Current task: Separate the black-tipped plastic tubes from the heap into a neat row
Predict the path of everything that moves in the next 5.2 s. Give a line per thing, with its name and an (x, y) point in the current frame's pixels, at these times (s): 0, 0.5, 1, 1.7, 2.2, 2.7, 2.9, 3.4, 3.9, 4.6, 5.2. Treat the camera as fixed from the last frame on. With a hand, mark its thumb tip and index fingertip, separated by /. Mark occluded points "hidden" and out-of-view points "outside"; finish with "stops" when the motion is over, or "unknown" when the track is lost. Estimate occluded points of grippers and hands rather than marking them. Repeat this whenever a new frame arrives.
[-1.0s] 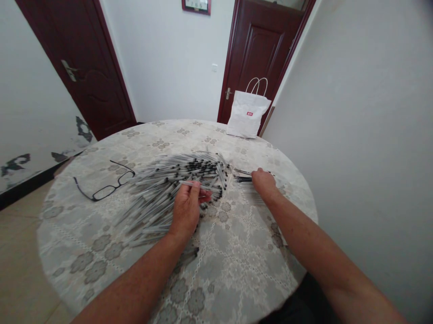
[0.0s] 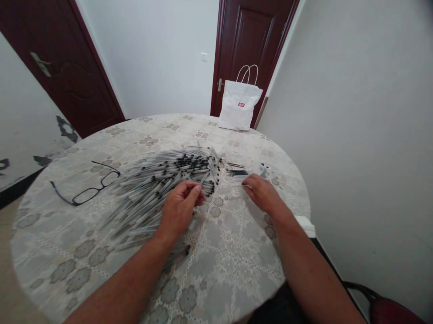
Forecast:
translucent plastic pen tube: hidden hidden hidden (214, 177) (227, 174) (193, 187) (187, 185) (190, 186) (190, 184) (186, 185) (187, 187)
left hand: (203, 187)/(203, 190) (201, 186)/(201, 188) (192, 183)/(194, 185) (193, 185)/(196, 187) (205, 191)/(207, 190) (204, 188)/(206, 188) (198, 184)/(199, 184) (200, 185)/(200, 185) (196, 184)/(198, 184) (201, 186)/(201, 185) (202, 187)/(203, 185)
right hand: (245, 187)/(242, 186) (257, 182)/(253, 179) (229, 189)/(219, 183) (224, 189)/(221, 187) (235, 180)/(231, 177) (216, 189)/(212, 192) (225, 179)/(220, 194) (219, 184)/(219, 197) (220, 183)/(216, 192) (214, 191)/(214, 189) (215, 191)/(213, 185)

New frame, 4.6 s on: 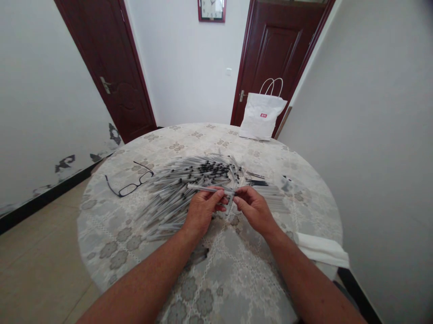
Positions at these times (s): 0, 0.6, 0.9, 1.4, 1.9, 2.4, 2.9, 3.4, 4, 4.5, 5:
left hand: (224, 191)/(224, 190) (225, 192)/(225, 191) (227, 193)/(227, 192) (226, 193)/(226, 192) (226, 192)/(225, 191) (226, 192)/(226, 191) (222, 189)/(221, 189) (217, 185)/(213, 187) (223, 190)/(220, 192) (229, 197)/(226, 197) (220, 190)/(219, 189)
right hand: (235, 198)/(235, 196) (236, 197)/(235, 192) (239, 193)/(237, 204) (240, 193)/(235, 199) (239, 193)/(235, 198) (236, 196)/(234, 192) (234, 199)/(235, 196) (238, 199)/(237, 198) (286, 176)/(286, 169) (236, 206)/(229, 200) (238, 205)/(233, 201)

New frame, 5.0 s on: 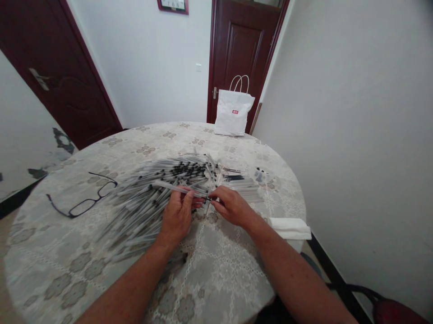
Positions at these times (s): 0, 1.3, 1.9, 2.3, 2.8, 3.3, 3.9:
translucent plastic pen tube: (177, 188) (186, 190) (216, 205) (212, 207) (210, 207) (212, 204) (244, 194)
thin pen ink refill: (206, 197) (229, 171) (228, 171) hidden hidden hidden hidden
left hand: (193, 191)/(193, 191) (200, 197)/(202, 196) (213, 220)/(222, 219) (214, 210)/(212, 222) (211, 208)/(213, 219) (210, 204)/(208, 220) (205, 200)/(211, 198)
right hand: (214, 204)/(209, 201) (240, 175)/(238, 176) (221, 194)/(220, 192) (215, 206)/(213, 207) (212, 204)/(211, 208) (215, 202)/(215, 206) (241, 196)/(239, 197)

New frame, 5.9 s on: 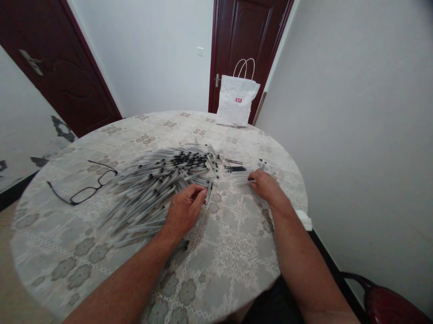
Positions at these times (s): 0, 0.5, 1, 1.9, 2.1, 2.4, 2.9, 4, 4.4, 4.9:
translucent plastic pen tube: hidden hidden (209, 191) (191, 184) (194, 184) (192, 183) (184, 179) (204, 189) (193, 185) (191, 185)
left hand: (206, 193)/(207, 195) (204, 191)/(205, 194) (201, 189)/(203, 190) (195, 181)/(198, 181) (197, 182)/(199, 180) (201, 185)/(203, 182) (191, 179)/(194, 180) (202, 191)/(205, 186) (202, 185)/(205, 183) (200, 182)/(204, 185)
right hand: (252, 183)/(249, 181) (238, 184)/(229, 179) (218, 200)/(208, 195) (211, 194)/(210, 195) (209, 193)/(210, 197) (210, 191)/(210, 194) (212, 197)/(209, 196) (220, 188)/(216, 191) (220, 184)/(221, 197) (217, 190)/(218, 185)

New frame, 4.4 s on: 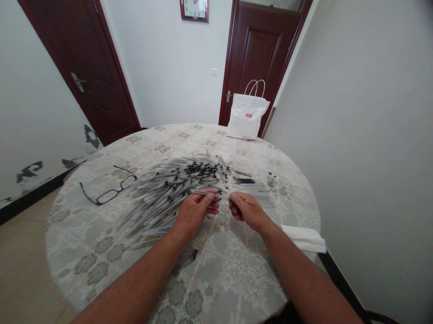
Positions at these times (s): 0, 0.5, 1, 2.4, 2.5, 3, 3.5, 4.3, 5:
translucent plastic pen tube: (206, 193) (204, 193) (203, 194) (205, 195) (206, 195) (204, 194) (201, 193) (197, 187) (203, 188)
left hand: (214, 194)/(216, 192) (212, 191)/(215, 194) (212, 193)/(215, 195) (213, 193)/(216, 195) (213, 193)/(215, 195) (213, 193)/(215, 194) (209, 189)/(211, 193) (202, 185)/(201, 188) (208, 188)/(207, 189)
right hand: (230, 194)/(230, 208) (228, 200)/(229, 196) (229, 198)/(230, 204) (234, 194)/(229, 202) (232, 195)/(229, 206) (233, 193)/(228, 205) (229, 200)/(231, 197) (257, 185)/(256, 181) (226, 201)/(222, 200)

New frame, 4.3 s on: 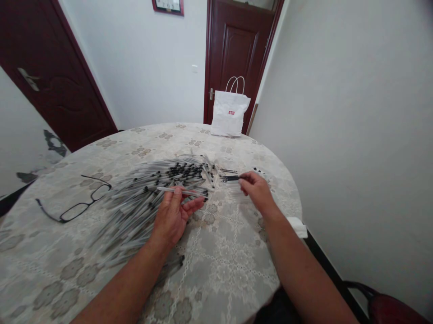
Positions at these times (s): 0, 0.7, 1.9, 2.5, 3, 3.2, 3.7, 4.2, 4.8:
translucent plastic pen tube: (179, 191) (186, 191) (178, 192) (197, 200) (226, 202) (241, 189) (242, 192) hidden hidden
thin pen ink refill: hidden (205, 199) (230, 171) (226, 171) hidden hidden hidden hidden hidden
left hand: (183, 188)/(184, 191) (191, 191)/(190, 192) (184, 190)/(189, 193) (204, 201)/(201, 199) (203, 201)/(204, 203) (201, 200)/(201, 202) (201, 199)/(201, 202) (184, 192)/(186, 192) (181, 193)/(184, 192)
right hand: (241, 182)/(240, 178) (211, 202)/(207, 201) (244, 178)/(243, 178) (211, 207)/(209, 206) (231, 202)/(228, 200) (248, 191)/(245, 189) (253, 193)/(250, 191) (236, 194)/(232, 192) (211, 193)/(212, 192)

